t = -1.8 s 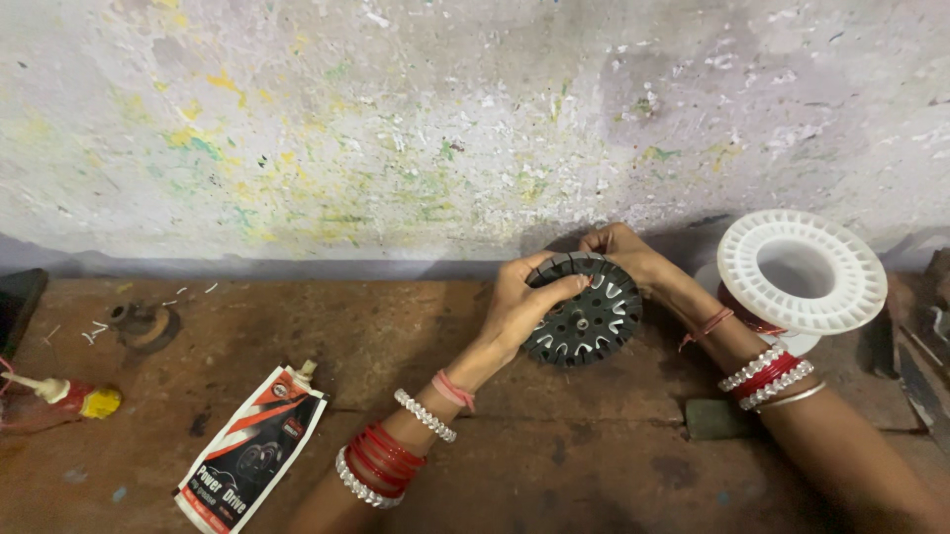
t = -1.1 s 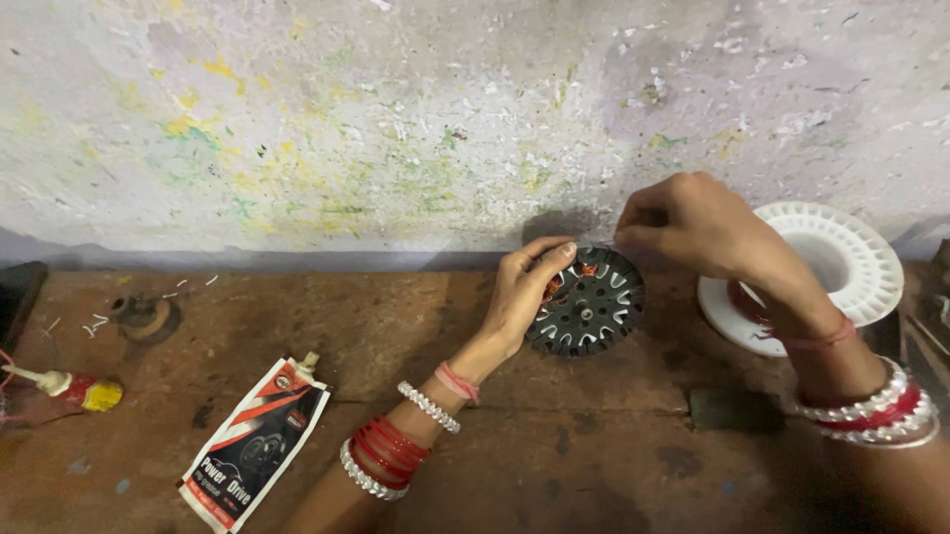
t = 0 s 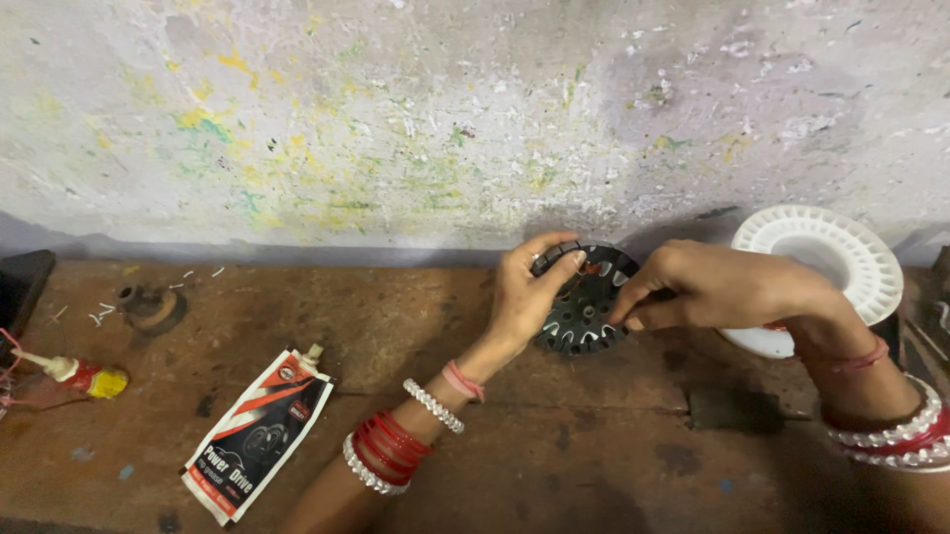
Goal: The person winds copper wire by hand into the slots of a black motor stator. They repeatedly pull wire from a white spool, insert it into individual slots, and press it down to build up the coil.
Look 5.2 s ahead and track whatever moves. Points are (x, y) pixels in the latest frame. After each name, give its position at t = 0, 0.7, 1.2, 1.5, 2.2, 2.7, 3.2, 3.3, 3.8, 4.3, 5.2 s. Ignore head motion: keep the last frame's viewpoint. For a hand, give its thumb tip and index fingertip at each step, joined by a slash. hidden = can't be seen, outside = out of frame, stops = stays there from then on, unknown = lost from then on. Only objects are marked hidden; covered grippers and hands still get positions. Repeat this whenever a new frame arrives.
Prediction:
thin copper wire: (616, 322) (611, 334) (612, 325) (584, 229) (586, 238) (601, 240) (601, 239) (607, 239) (610, 230) (614, 276) (610, 320)
left hand: (579, 259)/(579, 239) (590, 273)/(592, 256) (585, 309)/(591, 287) (587, 273)/(580, 274) (591, 272)/(558, 270) (590, 273)/(587, 247) (586, 263)/(586, 258) (585, 262)/(585, 259) (583, 263)/(581, 265) (584, 263)/(581, 266) (587, 274)/(586, 264)
right hand: (631, 332)/(607, 320) (633, 335)/(601, 333) (637, 326)/(614, 320) (598, 227)/(600, 219) (598, 236)/(595, 231) (592, 266)/(594, 264) (592, 262)/(597, 258) (604, 260)/(602, 249) (622, 229)/(629, 228) (626, 274)/(610, 266) (628, 319)/(621, 330)

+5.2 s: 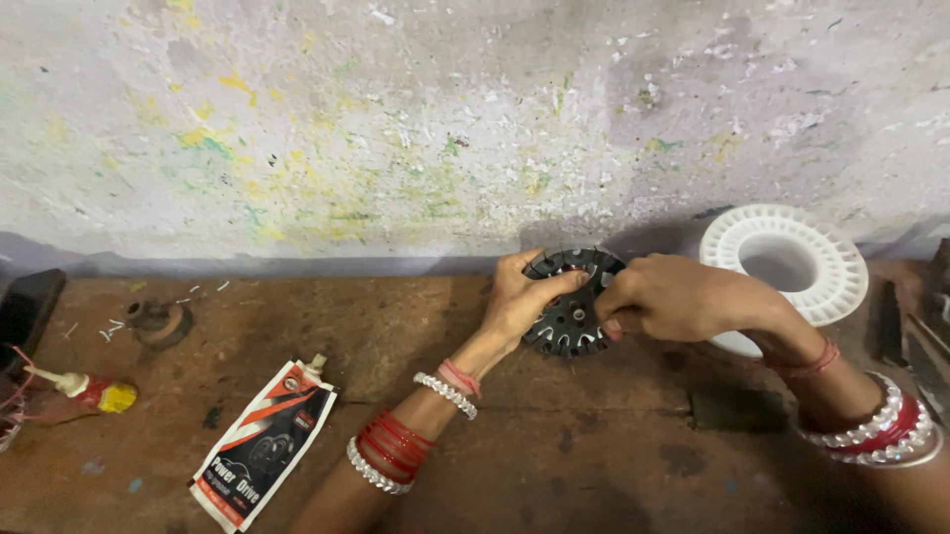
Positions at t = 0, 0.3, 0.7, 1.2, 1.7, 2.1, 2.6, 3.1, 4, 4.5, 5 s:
thin copper wire: (603, 323) (598, 324) (596, 328) (598, 330) (607, 327) (574, 240) (553, 243) (588, 241) (611, 244) (620, 302) (631, 265)
left hand: (580, 279)/(579, 268) (578, 277)/(571, 276) (575, 274)/(575, 266) (581, 274)/(582, 268) (581, 310)/(588, 293) (572, 277)/(566, 278) (561, 277)/(549, 287) (567, 276)/(531, 232) (576, 274)/(583, 251) (574, 272)/(572, 249) (606, 319)/(601, 302)
right hand: (620, 323)/(614, 333) (619, 325)/(610, 337) (608, 328)/(604, 338) (623, 335)/(606, 341) (627, 335)/(612, 330) (579, 235)/(581, 227) (559, 239)/(563, 228) (595, 247)/(591, 238) (623, 246)/(616, 240) (631, 307)/(605, 296) (620, 268)/(610, 258)

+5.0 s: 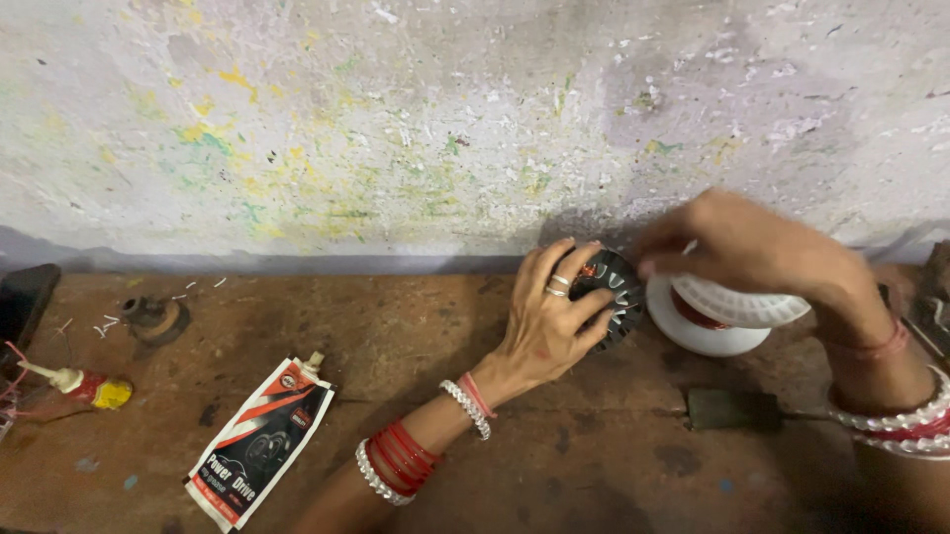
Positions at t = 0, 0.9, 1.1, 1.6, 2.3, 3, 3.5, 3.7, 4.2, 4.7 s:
white wire spool: (730, 289) (793, 301) (807, 301) (847, 300) (819, 297) stops
thin copper wire: (635, 263) (682, 273) (682, 273) (682, 273) (592, 239) (570, 240) (578, 242) (591, 241) (598, 243) (613, 246)
left hand: (608, 317)/(604, 300) (616, 313)/(599, 301) (613, 313)/(599, 300) (608, 307)/(596, 298) (585, 281)/(576, 283) (574, 274)/(540, 244) (577, 276)/(546, 231) (578, 277)/(554, 230) (582, 276)/(575, 256) (586, 275)/(586, 259)
right hand: (624, 266)/(614, 256) (719, 278)/(729, 174) (736, 291)/(757, 181) (740, 235)/(726, 230) (598, 238)/(597, 230) (574, 240)/(576, 242) (582, 257)/(580, 255) (587, 275)/(585, 274) (585, 276)/(589, 279) (622, 254)/(619, 244)

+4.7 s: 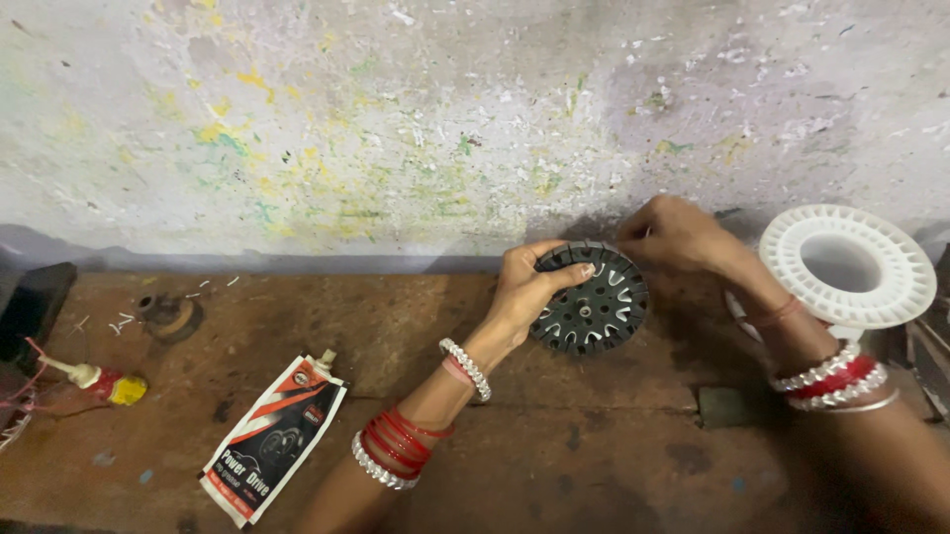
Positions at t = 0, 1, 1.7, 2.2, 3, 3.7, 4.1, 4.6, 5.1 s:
white wire spool: (834, 279) (834, 279) (834, 279) (834, 279) (795, 259) (826, 290) (829, 260) stops
thin copper wire: (615, 243) (609, 287) (607, 308) (655, 233) (650, 273) (650, 273) (642, 259) (567, 224) (561, 236)
left hand: (589, 271)/(588, 256) (584, 272)/(577, 254) (584, 268)/(573, 249) (605, 321)/(606, 305) (610, 315)/(597, 304) (605, 298)/(597, 293) (584, 282)/(578, 275) (557, 265)/(554, 278) (561, 268)/(567, 271)
right hand: (624, 251)/(621, 242) (618, 290)/(603, 278) (617, 312)/(595, 306) (658, 230)/(666, 231) (732, 229)/(776, 158) (766, 270)/(787, 221) (638, 261)/(627, 247) (573, 227)/(572, 224) (565, 232)/(560, 234)

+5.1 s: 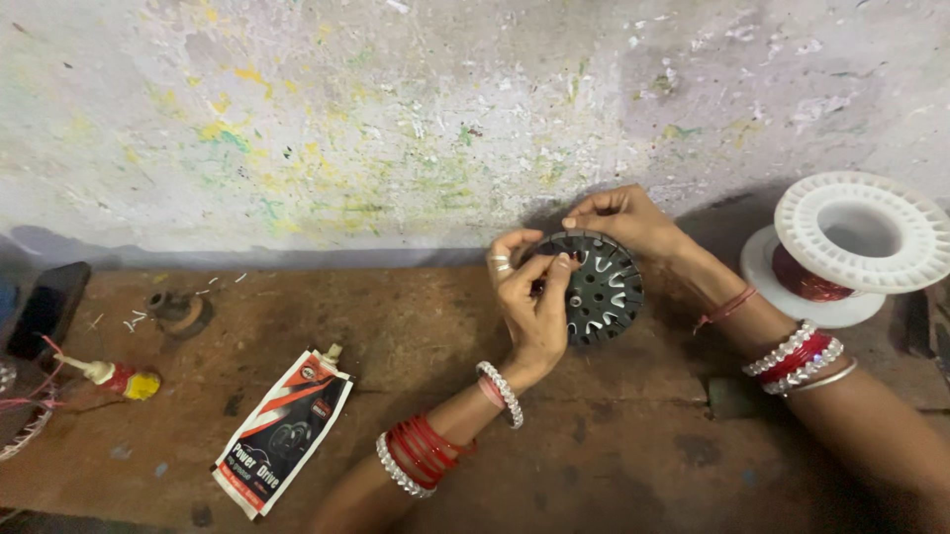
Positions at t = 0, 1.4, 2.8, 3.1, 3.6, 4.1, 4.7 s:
thin copper wire: (566, 227) (594, 226) (609, 248) (610, 273) (592, 308) (596, 313) (610, 327)
left hand: (564, 259)/(571, 262) (580, 261)/(564, 235) (582, 262)/(580, 252) (580, 259)/(576, 249) (580, 258)/(573, 250) (580, 259)/(578, 241) (600, 271)/(604, 258)
right hand: (570, 222)/(565, 224) (585, 237)/(588, 241) (616, 246)/(620, 242) (613, 278)/(610, 271) (601, 311)/(594, 307) (602, 317)/(600, 313) (620, 335)/(599, 328)

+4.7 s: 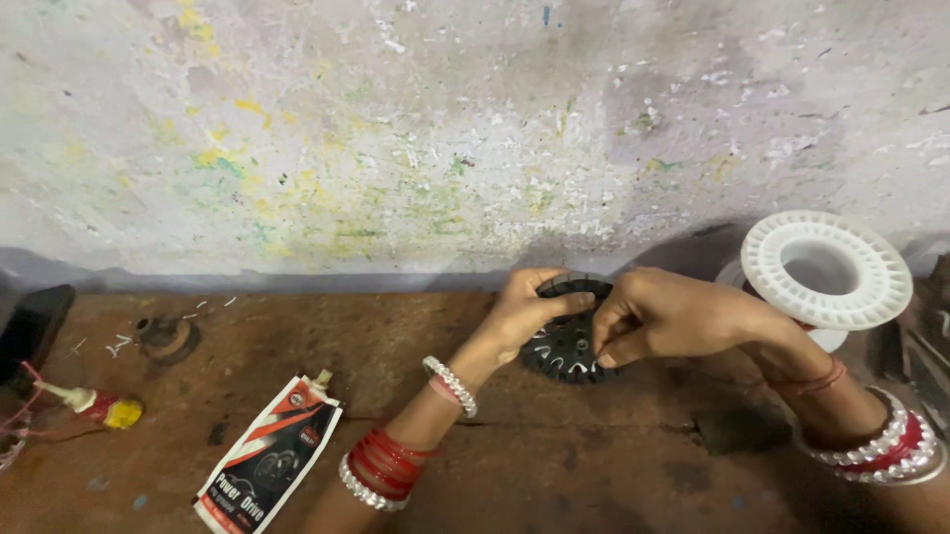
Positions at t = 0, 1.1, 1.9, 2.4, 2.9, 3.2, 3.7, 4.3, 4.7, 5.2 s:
thin copper wire: (600, 359) (566, 264) (576, 266) (582, 270) (591, 268) (606, 273) (609, 279) (609, 277) (608, 296) (605, 340)
left hand: (589, 302)/(593, 289) (574, 317)/(564, 321) (576, 318)/(567, 318) (559, 305)/(529, 281) (591, 317)/(581, 270) (589, 311)/(586, 282) (580, 309)/(573, 287) stops
right hand: (609, 366)/(589, 359) (573, 262)/(578, 258) (582, 265)/(586, 262) (592, 299)/(585, 296) (592, 299)/(589, 294) (616, 283)/(610, 274) (619, 278)/(619, 268) (613, 276)/(616, 273) (615, 302)/(606, 292) (619, 344)/(592, 339)

